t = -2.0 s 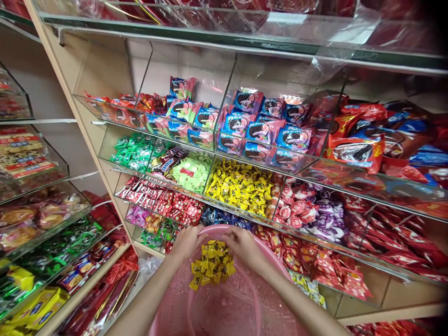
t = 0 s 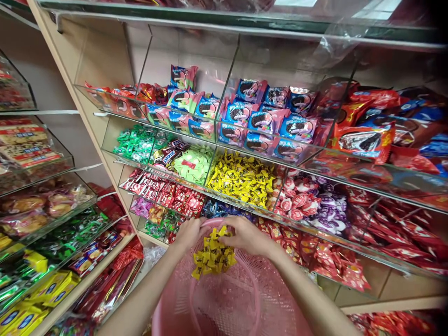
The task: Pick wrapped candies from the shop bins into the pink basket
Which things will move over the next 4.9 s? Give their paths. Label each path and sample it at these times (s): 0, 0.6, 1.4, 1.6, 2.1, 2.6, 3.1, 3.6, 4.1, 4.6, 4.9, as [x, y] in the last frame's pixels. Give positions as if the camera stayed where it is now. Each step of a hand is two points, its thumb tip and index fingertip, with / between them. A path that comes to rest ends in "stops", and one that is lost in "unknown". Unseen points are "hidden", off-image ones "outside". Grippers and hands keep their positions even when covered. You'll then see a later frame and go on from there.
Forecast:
pink plastic basket: [227, 287] [228, 294] [227, 297] [227, 296] [226, 294] [226, 292] [228, 290] [228, 288] [228, 283] stops
yellow wrapped candy: [222, 232] [227, 231] [233, 229] [230, 232] [225, 233] [229, 231] [214, 237] [217, 234] hidden hidden hidden
right hand: [222, 238]/[218, 233] [229, 257]/[224, 253] [227, 235]/[232, 230] [221, 234]/[228, 233] [223, 235]/[227, 234] [224, 233]/[229, 231] [216, 239]/[220, 237] [217, 238]/[219, 231] [245, 193]/[234, 186] [239, 194]/[234, 192] [237, 197]/[232, 191]

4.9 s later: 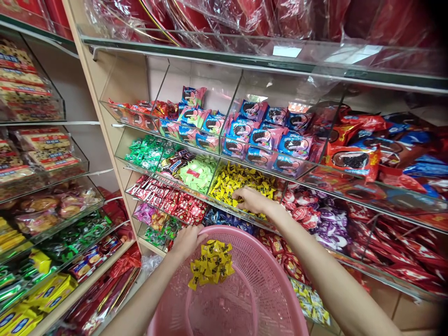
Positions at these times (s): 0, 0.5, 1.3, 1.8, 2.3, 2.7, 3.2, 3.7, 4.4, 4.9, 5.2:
pink plastic basket: [225, 291] [225, 290] [234, 303] [222, 302] [207, 301] [210, 306] [229, 318] [221, 309] [225, 298] [223, 283] [222, 281]
yellow wrapped candy: hidden hidden hidden [241, 197] [223, 243] [218, 250] [226, 259] [228, 260] hidden hidden hidden
left hand: [208, 233]/[203, 234] [207, 233]/[203, 232] [211, 245]/[207, 245] [208, 236]/[200, 240] [203, 236]/[200, 237] [203, 240]/[198, 243] [211, 253]/[205, 256] [209, 248]/[203, 250] [211, 246]/[205, 250] [213, 236]/[207, 239] [211, 238]/[204, 243]
right hand: [238, 206]/[234, 201] [233, 204]/[230, 199] [234, 202]/[226, 192] [240, 206]/[236, 188] [225, 248]/[223, 235] [221, 255]/[220, 243] [230, 263]/[225, 250] [232, 266]/[229, 260] [229, 266]/[231, 260] [237, 204]/[239, 206] [233, 191]/[236, 190]

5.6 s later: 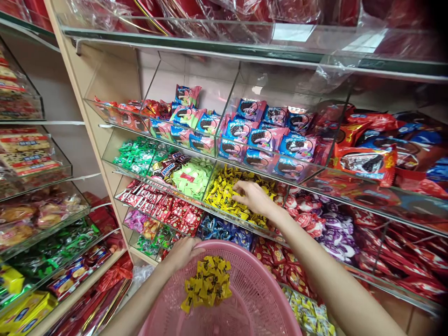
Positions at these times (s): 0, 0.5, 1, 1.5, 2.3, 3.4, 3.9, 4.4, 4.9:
pink plastic basket: [220, 298] [220, 301] [220, 318] [217, 319] [217, 321] [214, 311] [219, 301] stops
yellow wrapped candy: hidden hidden [239, 201] [217, 254] [205, 261] hidden hidden hidden hidden
left hand: [206, 248]/[201, 252] [205, 248]/[201, 250] [207, 248]/[203, 249] [205, 248]/[204, 247] [204, 245]/[200, 249] [204, 236]/[200, 250] stops
right hand: [233, 196]/[234, 192] [241, 208]/[236, 206] [240, 204]/[235, 200] [216, 257]/[212, 252] [206, 264]/[201, 256] [196, 270]/[189, 268] [230, 198]/[223, 199] [230, 200]/[228, 199] [231, 182]/[230, 172]

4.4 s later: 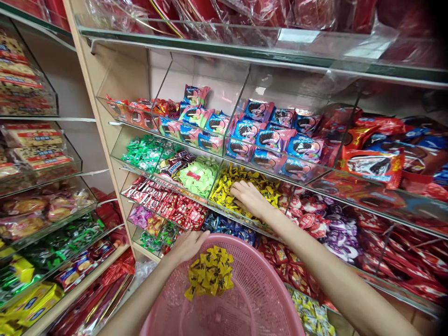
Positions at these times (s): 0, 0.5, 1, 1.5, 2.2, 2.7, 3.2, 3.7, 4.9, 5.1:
pink plastic basket: [223, 294] [224, 293] [223, 295] [223, 297] [220, 307] [219, 308] [220, 310] [220, 310] [222, 311] [223, 313]
right hand: [235, 198]/[233, 198] [236, 181]/[235, 171] [224, 185]/[232, 178] [232, 185]/[232, 178] [208, 271]/[200, 265] [203, 281]/[195, 277] [205, 269]/[199, 268] [206, 268]/[196, 265] [187, 307]/[191, 307] [196, 301]/[197, 303]

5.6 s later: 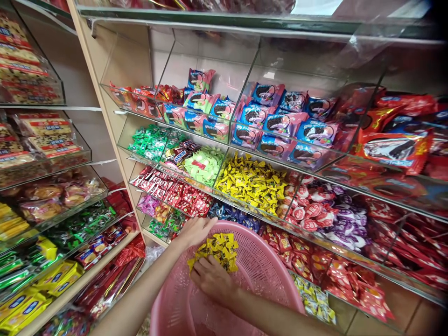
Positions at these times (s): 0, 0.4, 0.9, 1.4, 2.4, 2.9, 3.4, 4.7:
pink plastic basket: [227, 287] [226, 284] [229, 279] [227, 281] [227, 288] [225, 289] [225, 283] [227, 278]
right hand: [195, 278]/[196, 276] [203, 256]/[204, 253] [230, 176]/[238, 174] [235, 186]/[236, 176] [224, 238]/[216, 234] [206, 254]/[201, 254] [207, 249]/[203, 250] [231, 187]/[223, 183]

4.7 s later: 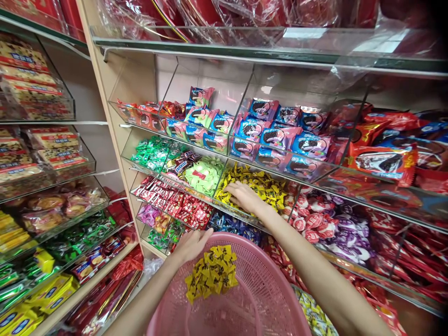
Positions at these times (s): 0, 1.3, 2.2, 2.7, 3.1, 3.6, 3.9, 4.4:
pink plastic basket: [227, 294] [223, 308] [224, 307] [224, 306] [224, 305] [223, 301] [228, 300] [228, 294]

